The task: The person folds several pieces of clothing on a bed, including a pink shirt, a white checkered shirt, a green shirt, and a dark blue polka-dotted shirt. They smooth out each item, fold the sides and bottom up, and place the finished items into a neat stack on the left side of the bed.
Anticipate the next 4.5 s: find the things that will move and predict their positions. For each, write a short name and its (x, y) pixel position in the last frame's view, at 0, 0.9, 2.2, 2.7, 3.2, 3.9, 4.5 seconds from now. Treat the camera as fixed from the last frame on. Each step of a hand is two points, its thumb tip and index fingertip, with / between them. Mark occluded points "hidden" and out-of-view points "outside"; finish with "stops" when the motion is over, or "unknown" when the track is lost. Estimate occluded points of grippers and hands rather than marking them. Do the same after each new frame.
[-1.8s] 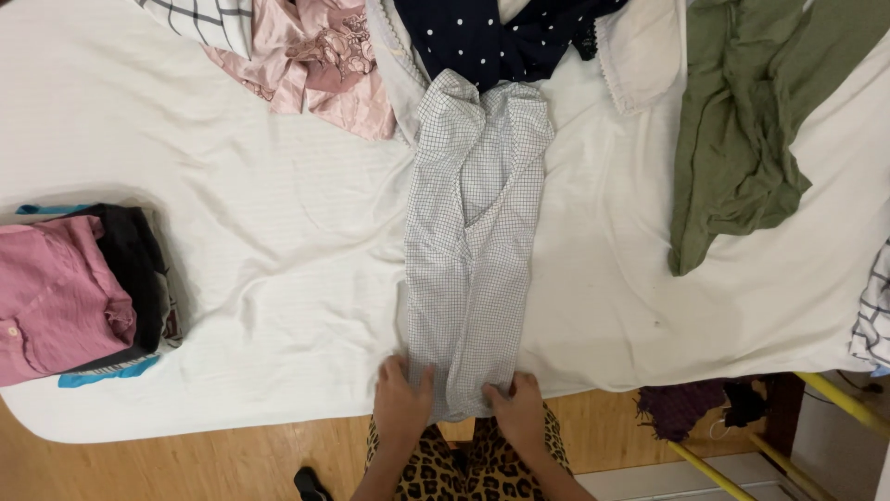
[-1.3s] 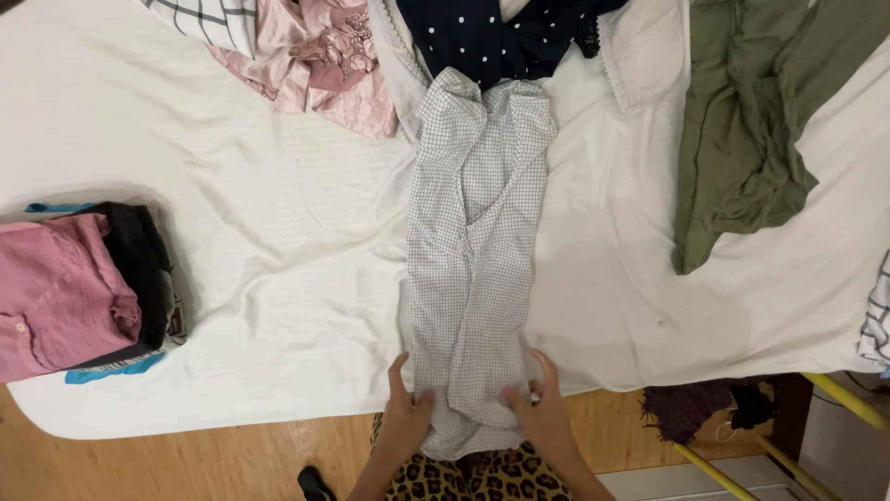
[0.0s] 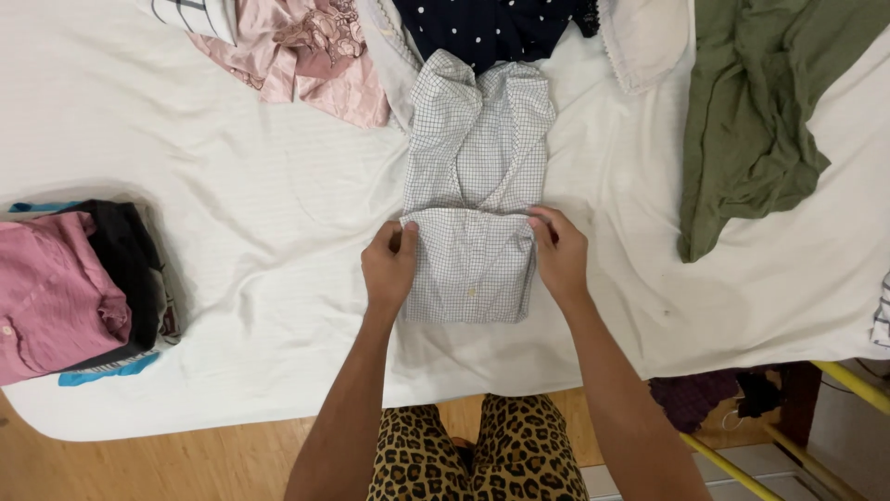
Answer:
white fine-checkered shirt: (473, 203) (476, 204) (487, 273) (484, 240) (481, 239) (451, 274) (227, 339)
left hand: (412, 226)/(412, 237) (400, 225)/(400, 230) (481, 374)/(508, 330) (431, 196)/(433, 176) (453, 252)/(421, 232) (334, 320)/(330, 288) (34, 467)/(63, 389)
right hand: (530, 220)/(532, 211) (553, 236)/(539, 228) (541, 357)/(527, 349) (519, 197)/(520, 179) (509, 252)/(524, 219) (503, 270)/(456, 257) (200, 366)/(204, 334)

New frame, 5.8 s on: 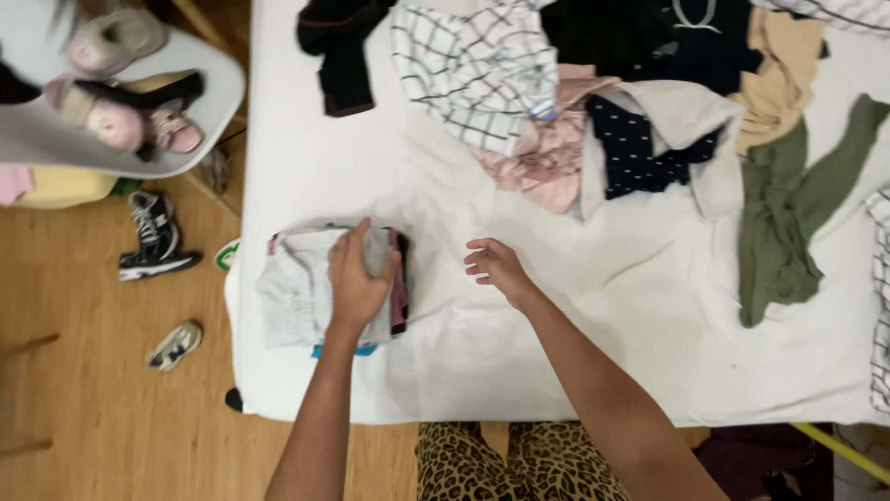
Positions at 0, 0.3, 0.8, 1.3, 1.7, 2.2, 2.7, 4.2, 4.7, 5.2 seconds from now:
green long-sleeved shirt: (783, 223) (783, 223) (783, 223) (813, 202) (873, 213) outside (854, 254) (828, 277) (796, 240) (787, 348)
left hand: (395, 257)/(364, 220) (553, 263)/(538, 226) (721, 286)/(708, 259) (746, 306)/(734, 281) (860, 332)/(862, 258) (862, 286)/outside (826, 254)/(875, 203) (752, 242)/(743, 246) (691, 255)/(700, 237) (665, 315)/(660, 290)
right hand: (476, 259)/(469, 248) (593, 255)/(583, 245) (747, 273)/(745, 261) (796, 288)/(799, 281) (879, 264)/(880, 259) outside outside outside outside outside

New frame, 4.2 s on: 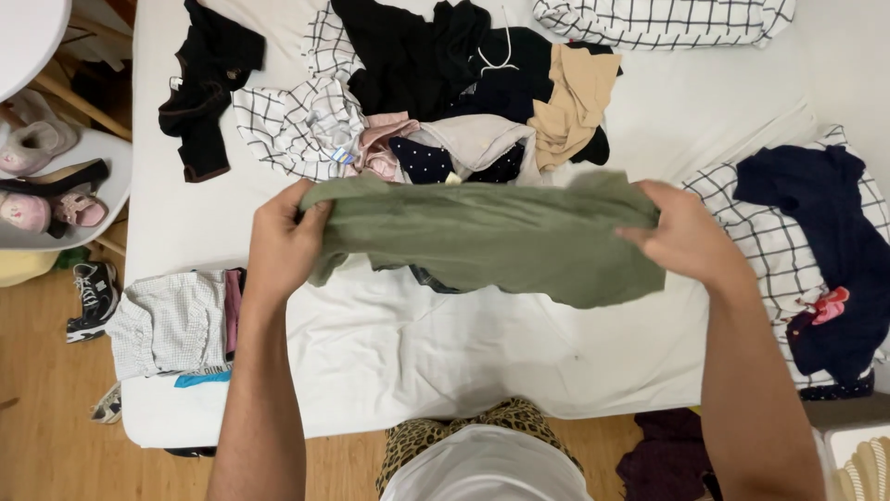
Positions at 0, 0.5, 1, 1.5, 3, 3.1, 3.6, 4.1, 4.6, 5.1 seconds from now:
green long-sleeved shirt: (487, 237) (481, 213) (497, 310) (459, 313) (477, 289) (474, 292) (470, 287) (475, 288) (477, 287) (474, 281)
left hand: (325, 204)/(331, 209) (347, 229)/(361, 215) (351, 285)/(369, 268) (383, 236)/(385, 227) (412, 254)/(408, 241) (400, 254)/(393, 241) (390, 287)/(384, 294) (414, 331)/(403, 334) (427, 343)/(415, 350) (407, 373)/(411, 357)
right hand: (617, 244)/(611, 201) (596, 219)/(595, 199) (633, 307)/(618, 303) (524, 222)/(531, 223) (417, 228)/(426, 203) (434, 228)/(436, 204) (413, 278)/(418, 289) (438, 286)/(437, 294) (443, 321)/(456, 322) (437, 329)/(429, 322)

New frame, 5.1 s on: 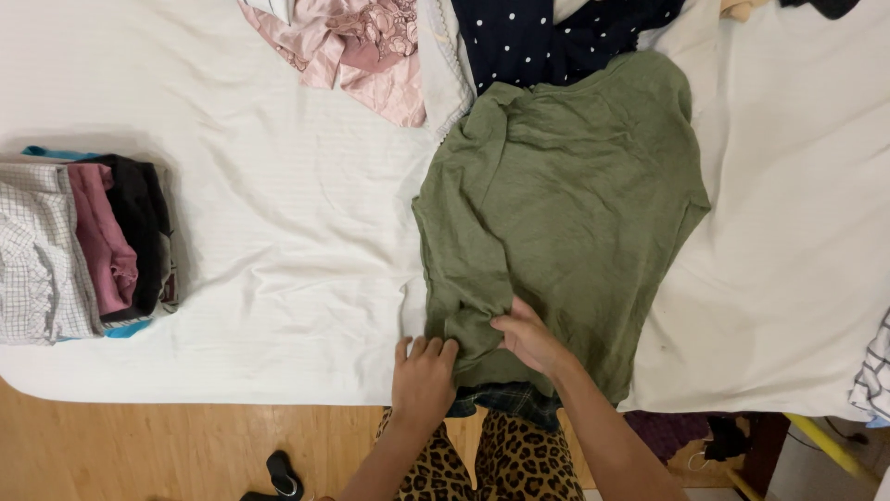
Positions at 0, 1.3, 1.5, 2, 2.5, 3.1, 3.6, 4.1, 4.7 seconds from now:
green long-sleeved shirt: (556, 234) (561, 241) (560, 239) (553, 240) (562, 253) (549, 251) (543, 247) (559, 249) (562, 252)
left hand: (442, 373)/(449, 351) (432, 249)/(413, 236) (435, 202)/(416, 191) (428, 185)/(416, 179) (629, 183)/(627, 164) (632, 184)/(631, 175) (625, 183)/(621, 176) (665, 206)/(665, 163) (705, 175)/(662, 137)
right hand: (493, 318)/(480, 295) (496, 202)/(510, 189) (493, 159)/(497, 160) (497, 111)/(516, 66) (745, 185)/(750, 172) (653, 216)/(659, 220) (646, 219)/(651, 219) (811, 181)/(820, 181) (795, 223)/(801, 234)

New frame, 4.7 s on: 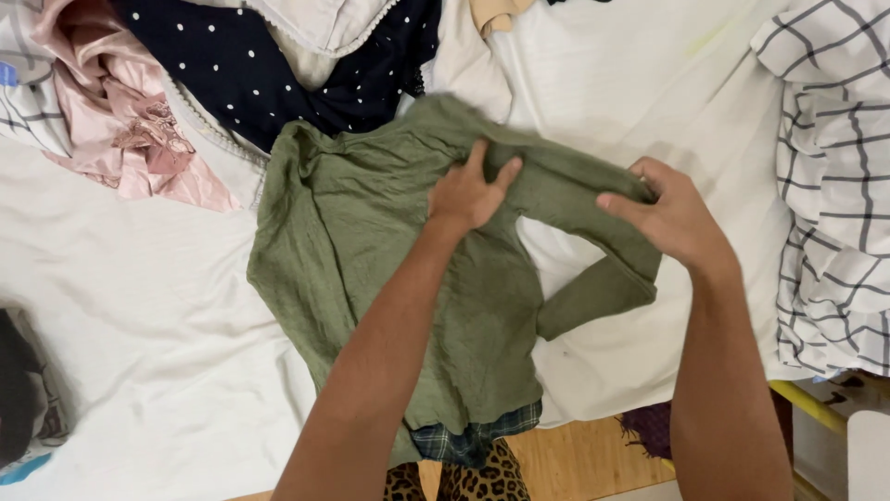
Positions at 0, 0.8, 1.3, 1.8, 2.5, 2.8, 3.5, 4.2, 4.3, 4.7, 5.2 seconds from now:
green long-sleeved shirt: (413, 276) (403, 274) (396, 275) (395, 277) (397, 273) (393, 274) (399, 275) (395, 273) (396, 272) (409, 276) (400, 281)
left hand: (521, 163)/(486, 134) (433, 196)/(408, 165) (431, 295)/(418, 273) (475, 338)/(454, 291) (484, 377)/(461, 348) (526, 409)/(501, 335) (504, 305)/(488, 296) (491, 275)/(484, 236) (486, 271)/(476, 229) (442, 267)/(429, 234) (319, 271)/(309, 264)
right hand: (608, 190)/(627, 195) (472, 329)/(478, 301) (463, 413)/(480, 384) (488, 328)/(478, 324) (463, 318)/(479, 321) (506, 295)/(508, 281) (514, 337)/(523, 330) (516, 282)/(513, 264) (513, 255)/(514, 229) (493, 226)/(494, 213) (335, 269)/(329, 241)

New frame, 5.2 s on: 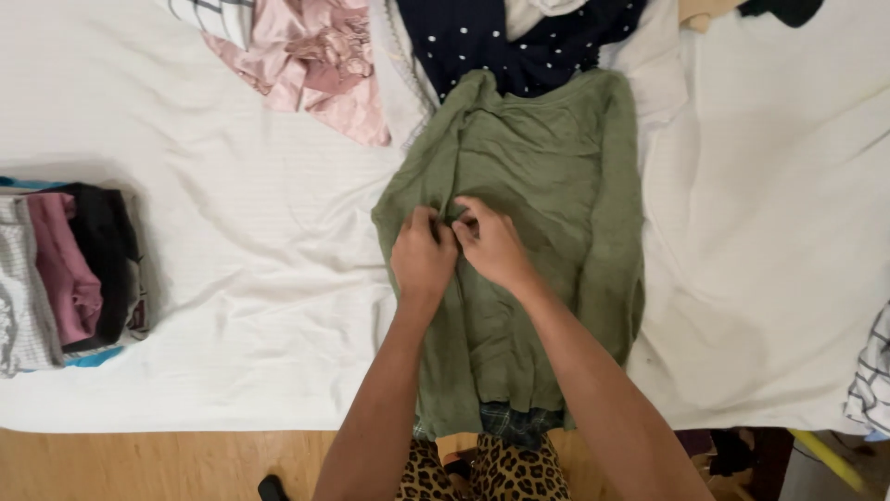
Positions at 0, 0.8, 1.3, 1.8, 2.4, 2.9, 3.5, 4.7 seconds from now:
green long-sleeved shirt: (517, 253) (492, 255) (512, 253) (512, 256) (507, 254) (514, 254) (509, 249) (512, 261)
left hand: (440, 224)/(432, 216) (352, 219)/(331, 197) (423, 244)/(422, 222) (414, 231)/(415, 202) (428, 222)/(429, 180) (448, 232)/(427, 191) (406, 212)/(408, 199) (438, 389)/(415, 368)
right hand: (457, 226)/(456, 198) (400, 195)/(391, 145) (463, 232)/(465, 222) (493, 261)/(474, 252) (500, 341)/(501, 298) (442, 399)/(420, 327) (432, 419)/(426, 394) (431, 157)/(398, 132)

